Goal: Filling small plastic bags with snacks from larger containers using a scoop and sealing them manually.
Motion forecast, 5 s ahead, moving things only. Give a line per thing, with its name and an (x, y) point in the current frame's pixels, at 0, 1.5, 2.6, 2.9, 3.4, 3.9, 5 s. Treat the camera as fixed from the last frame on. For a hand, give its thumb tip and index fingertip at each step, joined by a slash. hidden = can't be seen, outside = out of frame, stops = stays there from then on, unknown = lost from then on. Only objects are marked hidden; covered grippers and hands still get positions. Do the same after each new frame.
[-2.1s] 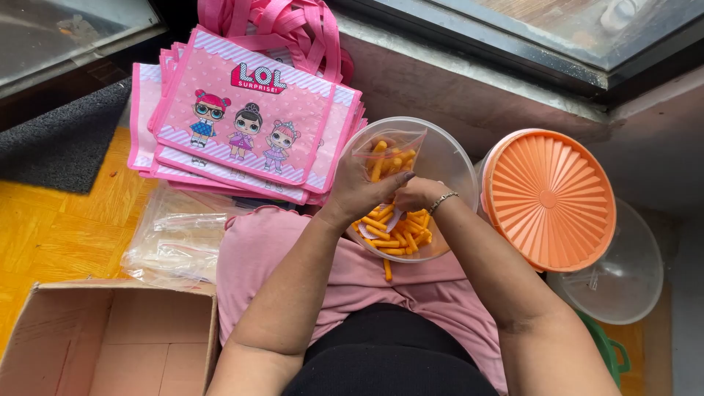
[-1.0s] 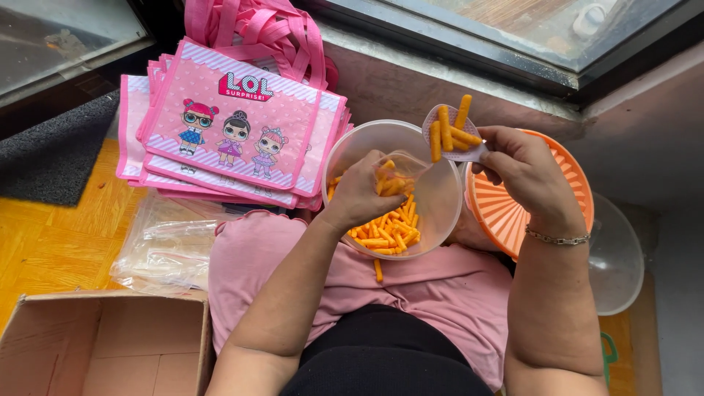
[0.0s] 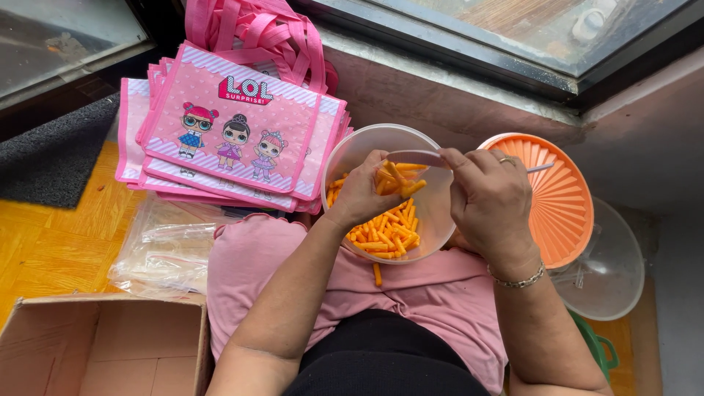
lilac plastic scoop: (429, 161) (441, 165) (422, 178) (415, 173) (430, 160) (479, 187) (367, 277)
small clear bag of orange snack sticks: (398, 181) (405, 181) (394, 199) (392, 199) (390, 197) (375, 183) (294, 150)
orange ribbed lid: (530, 200) (530, 200) (530, 200) (530, 200) (530, 200) (528, 200) (392, 185)
left hand: (408, 196)/(397, 165) (415, 211)/(419, 174) (407, 198)/(412, 169) (409, 192)/(418, 167) (399, 161)/(415, 168) (368, 141)/(373, 158) (252, 122)/(271, 105)
right hand: (462, 170)/(443, 155) (431, 177)/(429, 170) (418, 187)/(415, 171) (412, 181)/(403, 168) (420, 165)/(422, 153) (467, 206)/(501, 189) (394, 258)/(375, 251)

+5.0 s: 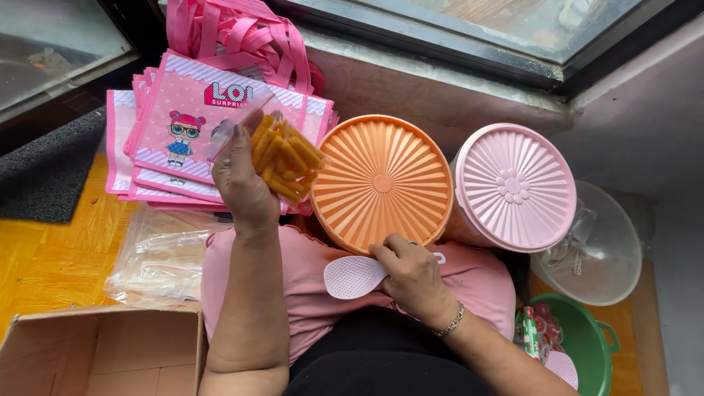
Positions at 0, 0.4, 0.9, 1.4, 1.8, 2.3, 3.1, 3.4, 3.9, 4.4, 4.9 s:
lilac plastic scoop: (363, 276) (378, 275) (397, 235) (426, 196) (511, 184) (528, 203) stops
small clear bag of orange snack sticks: (282, 154) (288, 155) (297, 159) (346, 177) (379, 187) (393, 197) (398, 202) (397, 201) (401, 203) (401, 206) (400, 210)
left hand: (237, 128)/(256, 111) (248, 129)/(268, 112) (259, 129)/(279, 114) (322, 144)/(337, 135) (373, 150)/(389, 145) (393, 179)/(394, 179) (390, 186)/(392, 182) (393, 187)/(393, 185) (400, 195)/(395, 185) (408, 198)/(407, 193) (398, 195)/(396, 194)
right hand: (390, 256)/(370, 250) (397, 258)/(389, 251) (418, 238)/(398, 220) (436, 205)/(429, 188) (504, 197)/(524, 184) (413, 184)/(416, 176) (405, 186)/(410, 187) (400, 186)/(405, 188) (406, 189)/(410, 192) (416, 192)/(419, 193) (428, 194)/(435, 195)

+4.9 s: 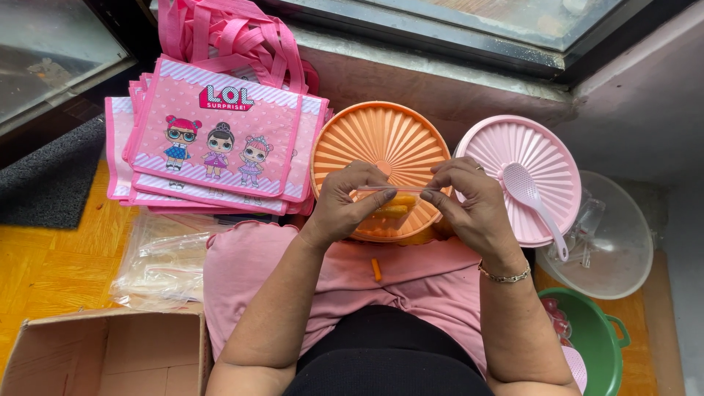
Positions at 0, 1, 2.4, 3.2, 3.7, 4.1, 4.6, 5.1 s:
small clear bag of orange snack sticks: (392, 208) (394, 204) (370, 187) (349, 155) stops
left hand: (391, 192)/(390, 191) (386, 181)/(382, 177) (355, 155)/(355, 157) (308, 143)/(301, 137) (184, 145)/(169, 142) (155, 233)/(128, 225) (174, 255)/(126, 231) (153, 249)/(130, 228)
right hand: (422, 190)/(429, 191) (416, 193)/(422, 167) (391, 192)/(399, 153) (362, 162)/(380, 131) (426, 197)/(425, 189) (413, 252)/(409, 248) (393, 264)/(390, 260) (389, 268)/(385, 264)

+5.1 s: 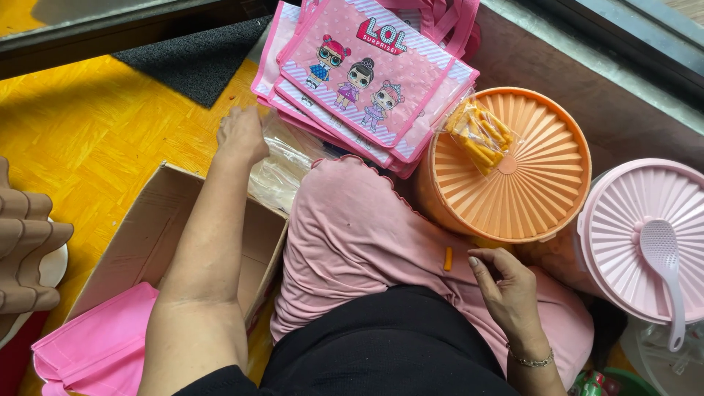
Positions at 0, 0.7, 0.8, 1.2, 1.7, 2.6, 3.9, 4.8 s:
small clear zip bag: hidden (284, 149) (286, 142) (297, 110) (401, 214) (465, 214) (503, 252) (529, 262)
left hand: (266, 149)/(255, 123) (268, 137)/(272, 135) (271, 131)/(264, 132) (281, 93)/(270, 93) (431, 185)/(416, 180) (271, 115)/(255, 105) (475, 262)/(466, 249) (497, 307)/(547, 222)
right hand: (473, 260)/(469, 255) (464, 262)/(460, 256) (464, 263)/(460, 257) (465, 256)/(460, 250) (437, 202)/(435, 200) (508, 206)/(504, 202) (571, 243)/(555, 260) (526, 268)/(521, 276)

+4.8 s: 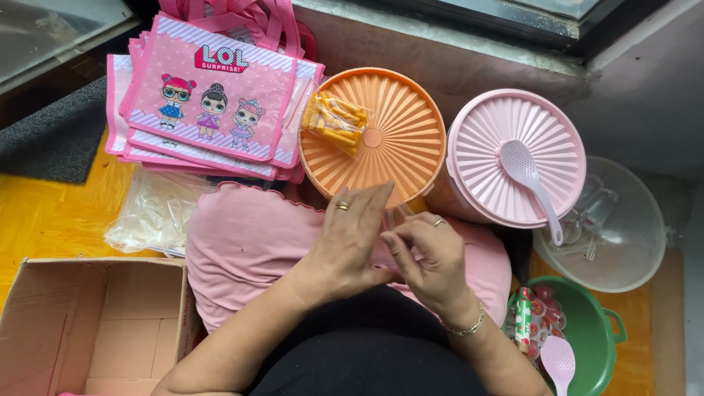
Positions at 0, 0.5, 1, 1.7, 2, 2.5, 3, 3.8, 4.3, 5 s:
lilac plastic scoop: (526, 176) (523, 172) (440, 194) (472, 235) (443, 218) (548, 200) (586, 246) (548, 144) (496, 157) (500, 160)
small clear zip bag: (393, 225) (384, 233) (386, 237) (387, 243) (384, 244) (382, 244) (379, 240) (413, 222) stops
pink ribbed lid: (517, 157) (517, 157) (517, 157) (513, 157) (515, 156) (574, 128) (617, 235) (618, 204) stops
left hand: (394, 275)/(394, 184) (393, 253)/(386, 201) (395, 255)/(392, 206) (398, 257)/(396, 213) (396, 259)/(394, 217) (397, 259)/(393, 223) (398, 261)/(387, 212) (433, 249)/(421, 197) (433, 241)/(422, 193) (431, 246)/(427, 198)
right hand: (382, 232)/(385, 241) (528, 209)/(547, 194) (454, 210)/(469, 185) (504, 242)/(502, 222) (471, 216)/(474, 200) (593, 184)/(593, 187) (613, 271)/(620, 256) (575, 163)/(566, 167) (507, 154)/(506, 165) (525, 163)/(519, 174)

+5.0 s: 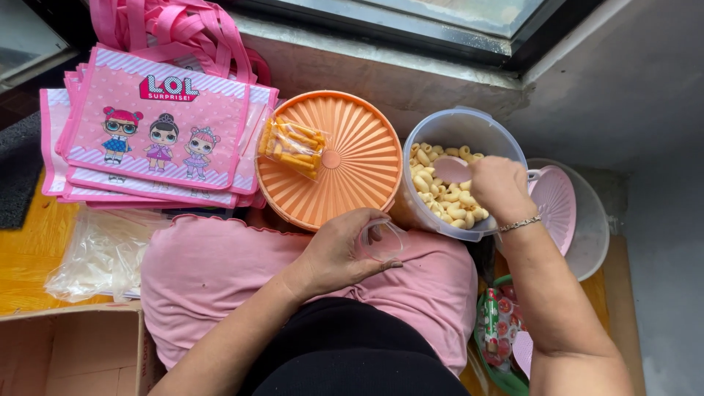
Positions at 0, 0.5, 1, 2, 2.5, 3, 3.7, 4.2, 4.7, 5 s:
lilac plastic scoop: (458, 171) (466, 186) (489, 145) (450, 175) (450, 169) (506, 155) (516, 132) (490, 166) (463, 182) (456, 177)
small clear zip bag: (378, 242) (374, 244) (376, 245) (379, 247) (384, 242) (458, 172) (483, 148) (473, 140) (454, 133) (453, 141)
left hand: (397, 264)/(389, 217) (392, 263)/(384, 220) (395, 263)/(387, 221) (398, 265)/(392, 224) (399, 264)/(389, 217) (468, 193)/(461, 143) (498, 173)/(480, 124) (479, 159)/(468, 122) (474, 131)/(454, 106) (472, 152)/(458, 121)
right hand: (480, 172)/(476, 182) (473, 195)/(475, 201) (506, 150)/(507, 153) (456, 174)/(448, 176) (474, 171)/(462, 170) (543, 162)/(520, 159) (551, 141)/(547, 150) (505, 173)/(505, 167) (474, 171)/(476, 180) (462, 173)/(459, 176)

